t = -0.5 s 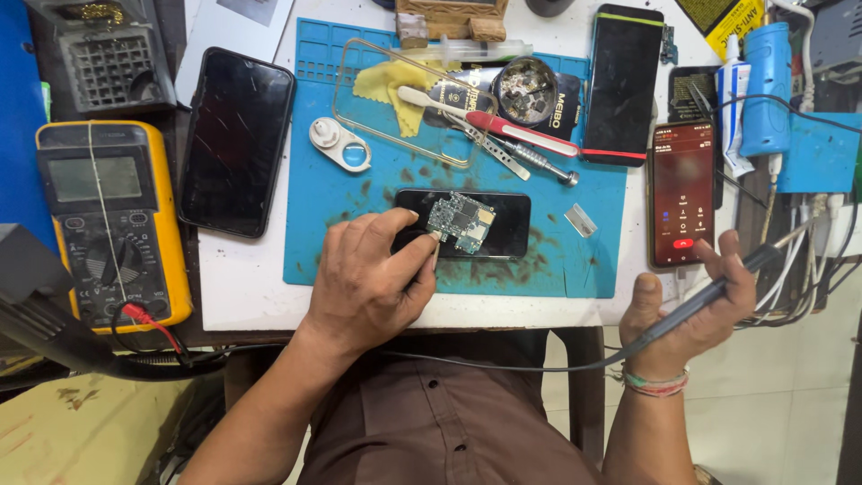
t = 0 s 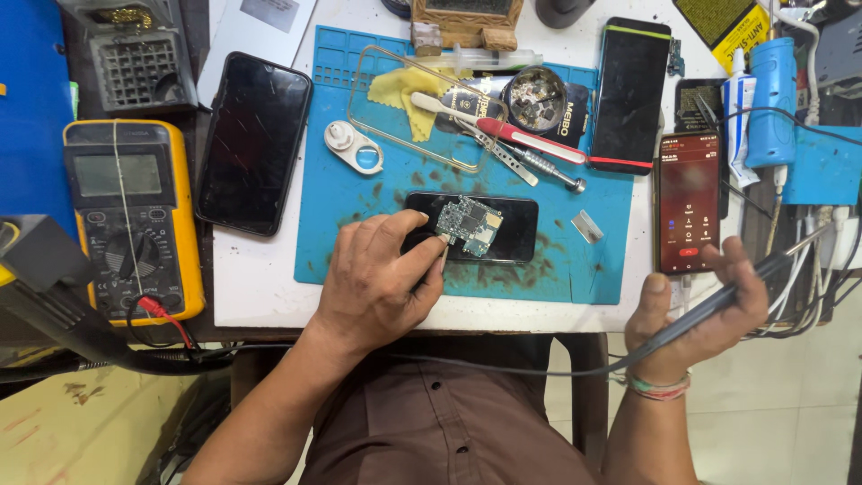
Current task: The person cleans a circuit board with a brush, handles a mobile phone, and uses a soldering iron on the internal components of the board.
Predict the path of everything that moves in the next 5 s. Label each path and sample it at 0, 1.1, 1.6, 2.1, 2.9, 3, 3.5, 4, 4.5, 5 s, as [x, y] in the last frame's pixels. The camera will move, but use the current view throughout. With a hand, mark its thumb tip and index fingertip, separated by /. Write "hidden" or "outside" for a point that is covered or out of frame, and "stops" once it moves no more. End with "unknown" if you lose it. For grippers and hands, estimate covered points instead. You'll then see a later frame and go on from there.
grey soldering iron: [731, 292] [725, 251] [725, 248] [740, 297] [732, 284] [729, 273] [720, 223] [724, 209] [653, 320] [530, 273]
left hand: [438, 260]/[440, 241] [439, 261]/[441, 240] [440, 262]/[440, 241] [440, 260]/[442, 239] [441, 261]/[443, 240] [441, 262]/[443, 239] [438, 263]/[440, 240] [437, 267]/[437, 243] [431, 265]/[425, 231] [441, 287]/[418, 212]
right hand: [651, 275]/[741, 265] [632, 239]/[737, 225] [630, 236]/[736, 221] [663, 280]/[753, 275] [665, 268]/[736, 254] [660, 258]/[729, 249] [639, 224]/[727, 203] [647, 217]/[729, 191] [641, 318]/[645, 254] [493, 277]/[513, 241]

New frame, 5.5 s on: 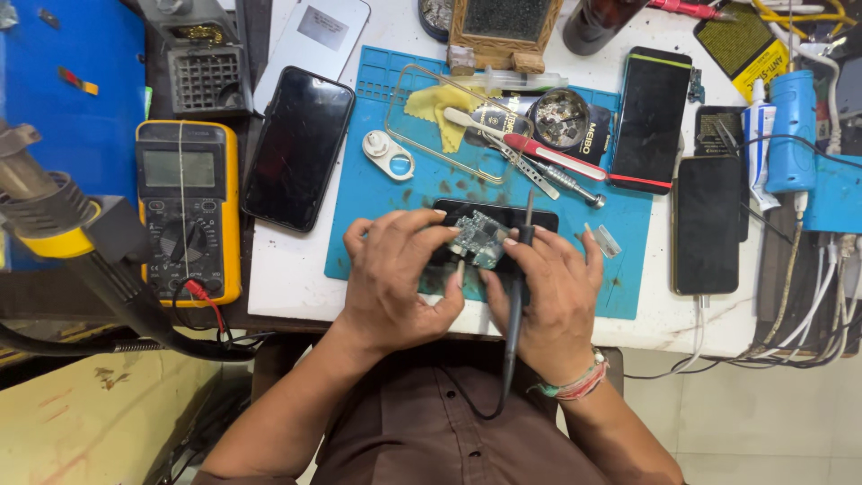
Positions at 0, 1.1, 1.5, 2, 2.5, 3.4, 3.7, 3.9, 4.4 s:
grey soldering iron: [521, 276] [707, 276] [713, 234] [590, 334] [555, 328] [541, 317] stops
small green circuit board: [480, 238] [471, 254] [482, 251] [475, 247] [476, 239] [471, 230] stops
thin black phone screen panel: [498, 236] [645, 218] [667, 185] [654, 180] stops
left hand: [452, 279]/[450, 232] [474, 278]/[468, 230] [484, 282]/[489, 219] [455, 261]/[470, 210] [468, 272]/[485, 222] [465, 278]/[464, 257] stops
right hand: [490, 275]/[508, 241] [617, 261]/[709, 256] [643, 213]/[733, 196] [574, 313]/[571, 280] [529, 303]/[537, 288] [514, 304]/[523, 287] stops

